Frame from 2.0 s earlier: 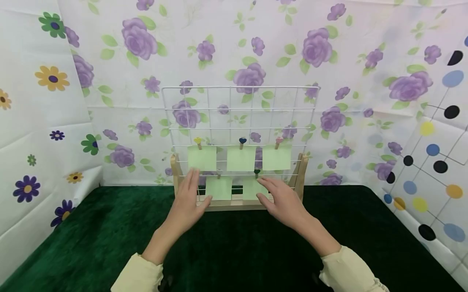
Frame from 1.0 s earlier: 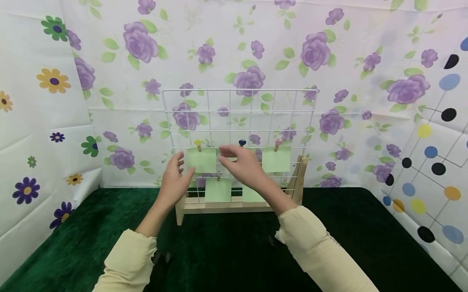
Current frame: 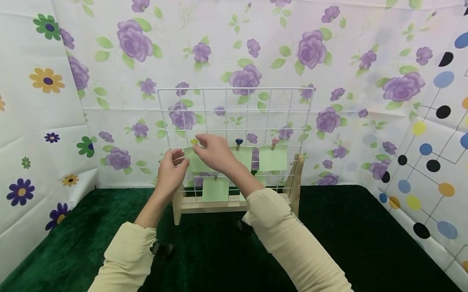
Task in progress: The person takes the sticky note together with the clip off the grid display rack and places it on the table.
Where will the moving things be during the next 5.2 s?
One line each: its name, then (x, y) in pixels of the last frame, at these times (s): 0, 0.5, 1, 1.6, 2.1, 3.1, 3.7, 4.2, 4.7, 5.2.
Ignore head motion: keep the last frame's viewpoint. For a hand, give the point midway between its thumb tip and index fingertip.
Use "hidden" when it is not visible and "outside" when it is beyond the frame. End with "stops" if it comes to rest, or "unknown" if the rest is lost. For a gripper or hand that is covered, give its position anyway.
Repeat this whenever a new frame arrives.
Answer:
light green sticky note: (197, 161) (198, 163) (198, 163) (197, 163) (197, 163) (197, 164) (198, 164) (197, 170) (199, 181) (201, 192)
yellow heart clip: (195, 143) (195, 142) (194, 141) (193, 142) (192, 143) (193, 144) (194, 141) (197, 151) (205, 166) (218, 176)
left hand: (184, 154) (185, 154) (186, 154) (186, 154) (185, 155) (185, 155) (185, 157) (182, 160) (185, 173) (188, 182)
right hand: (192, 140) (191, 138) (190, 137) (189, 142) (188, 141) (188, 142) (188, 139) (192, 150) (201, 165) (214, 174)

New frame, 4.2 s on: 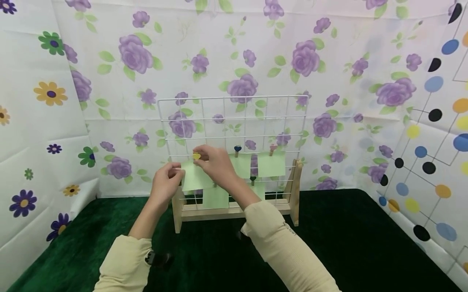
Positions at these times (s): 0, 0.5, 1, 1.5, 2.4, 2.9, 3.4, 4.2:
light green sticky note: (197, 176) (199, 187) (201, 198) (194, 208) (175, 223) (167, 229) (159, 232) (150, 242)
yellow heart clip: (196, 157) (205, 172) (217, 182) (235, 193) (267, 207) (291, 211) (303, 217) (304, 224)
left hand: (182, 167) (185, 179) (188, 189) (181, 200) (162, 211) (155, 217) (148, 219) (141, 230)
right hand: (192, 156) (201, 171) (213, 180) (230, 189) (261, 203) (285, 206) (295, 212) (298, 217)

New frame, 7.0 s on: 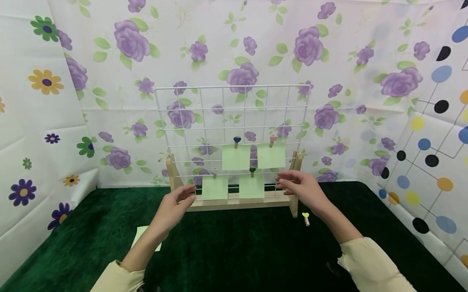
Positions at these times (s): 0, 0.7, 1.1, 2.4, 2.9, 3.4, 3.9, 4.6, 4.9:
left hand: (194, 189) (211, 162) (214, 156) (222, 151) stops
right hand: (274, 176) (250, 151) (244, 143) (232, 134) (230, 137) stops

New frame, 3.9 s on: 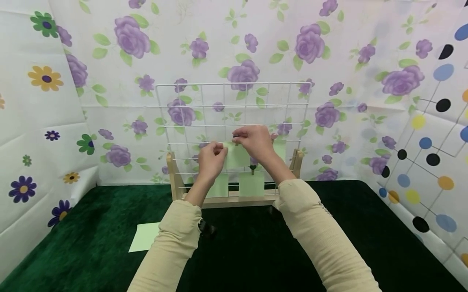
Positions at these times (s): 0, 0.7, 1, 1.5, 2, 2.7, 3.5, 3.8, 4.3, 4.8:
light green sticky note: (237, 156) (237, 158) (237, 159) (231, 160) (226, 168) (221, 183) (210, 204) (204, 212) (192, 218) (188, 224)
dark blue heart clip: (235, 139) (234, 140) (234, 138) (237, 139) (233, 149) (239, 161) (248, 183) (254, 187) (265, 197) (281, 203)
left hand: (224, 148) (223, 149) (223, 149) (218, 152) (212, 157) (209, 171) (199, 191) (194, 198) (183, 202) (176, 210)
right hand: (230, 137) (230, 137) (228, 136) (230, 136) (227, 147) (232, 159) (242, 181) (247, 186) (258, 194) (274, 198)

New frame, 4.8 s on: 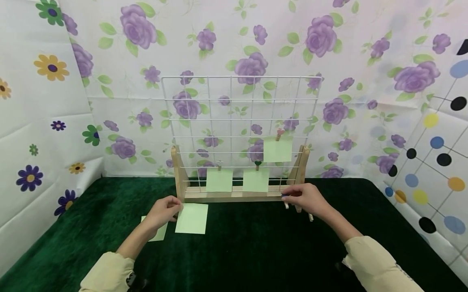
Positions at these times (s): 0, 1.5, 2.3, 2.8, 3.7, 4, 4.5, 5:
light green sticky note: (192, 218) (185, 223) (183, 225) (183, 229) stops
dark blue heart clip: (285, 200) (317, 211) (317, 215) (317, 216) (322, 219) stops
left hand: (181, 204) (174, 210) (173, 212) (172, 212) (177, 205) (187, 201) (207, 187) (227, 169)
right hand: (278, 195) (310, 204) (310, 209) (310, 208) (313, 191) (312, 181) (309, 164) (299, 149)

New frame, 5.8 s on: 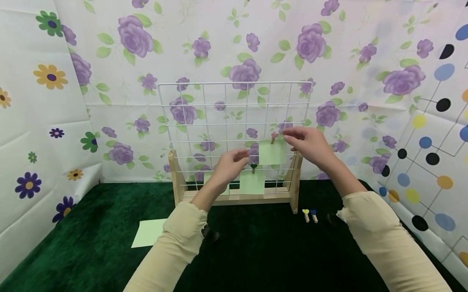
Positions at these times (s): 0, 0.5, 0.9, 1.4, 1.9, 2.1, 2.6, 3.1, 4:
left hand: (246, 155) (255, 154) (258, 156) (263, 158) (262, 155) (261, 155) (259, 155) (259, 155) (255, 160)
right hand: (279, 136) (273, 134) (271, 134) (269, 134) (268, 136) (267, 136) (268, 136) (267, 136) (269, 131)

